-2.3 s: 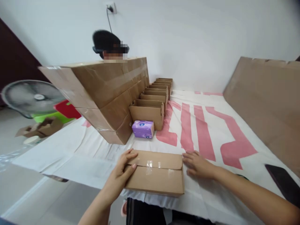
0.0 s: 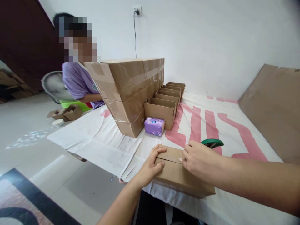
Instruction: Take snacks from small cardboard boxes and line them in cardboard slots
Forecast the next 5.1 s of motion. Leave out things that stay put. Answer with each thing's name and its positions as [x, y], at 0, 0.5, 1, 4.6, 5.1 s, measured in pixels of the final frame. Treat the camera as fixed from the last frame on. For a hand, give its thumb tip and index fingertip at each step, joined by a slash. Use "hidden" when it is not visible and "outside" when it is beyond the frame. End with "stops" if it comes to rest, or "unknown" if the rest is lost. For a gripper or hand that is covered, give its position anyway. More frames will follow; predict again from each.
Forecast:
green utility knife: [206, 145] [249, 164] [226, 183] [236, 186] [236, 186]
left hand: [164, 163]/[166, 150] [164, 161]/[166, 150] [164, 162]/[166, 150] [166, 158]/[164, 149] [162, 159]/[157, 143]
right hand: [187, 166]/[191, 168] [236, 167]/[226, 172] [226, 185]/[214, 179] unknown

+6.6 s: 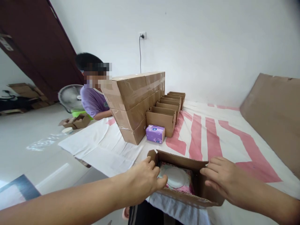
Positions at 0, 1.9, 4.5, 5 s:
small brown cardboard box: [185, 180] [175, 174] [179, 173] [167, 164]
pink wet wipes pack: [176, 178] hidden hidden [195, 187]
left hand: [153, 187]/[164, 177] [151, 197]/[158, 191] [134, 166]/[142, 137] [154, 180]/[148, 157]
right hand: [206, 182]/[205, 181] [195, 206]/[174, 189] unknown

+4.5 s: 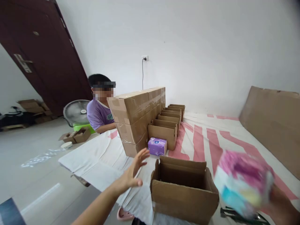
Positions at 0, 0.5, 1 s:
small brown cardboard box: [184, 189] [171, 179] [152, 158]
pink wet wipes pack: hidden [202, 207] [164, 191]
left hand: [139, 183]/[145, 150] [157, 200]/[151, 173] [144, 173]/[142, 159]

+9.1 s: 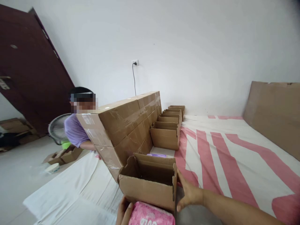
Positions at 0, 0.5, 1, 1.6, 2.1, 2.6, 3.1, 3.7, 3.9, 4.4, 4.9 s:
small brown cardboard box: [149, 181] [150, 183] [150, 183] [154, 184] [155, 182] [173, 159] [164, 157] [162, 156] [162, 157] [162, 157] [161, 154]
pink wet wipes pack: hidden [152, 218] [153, 218] [153, 218] [154, 219] [155, 222] [154, 219] [152, 220] [153, 219] [157, 212] [158, 183]
purple tissue pack: [159, 156] [160, 153] [161, 150] [164, 149] [164, 149] hidden hidden hidden hidden hidden hidden

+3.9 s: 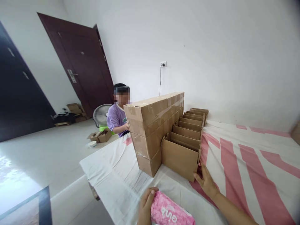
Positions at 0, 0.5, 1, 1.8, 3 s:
pink wet wipes pack: [172, 212] [175, 207] [177, 181] [177, 180] [176, 176]
left hand: [155, 189]/[158, 193] [161, 176]/[157, 187] [158, 165]/[162, 167] [159, 164]/[161, 168] [169, 179]/[162, 159]

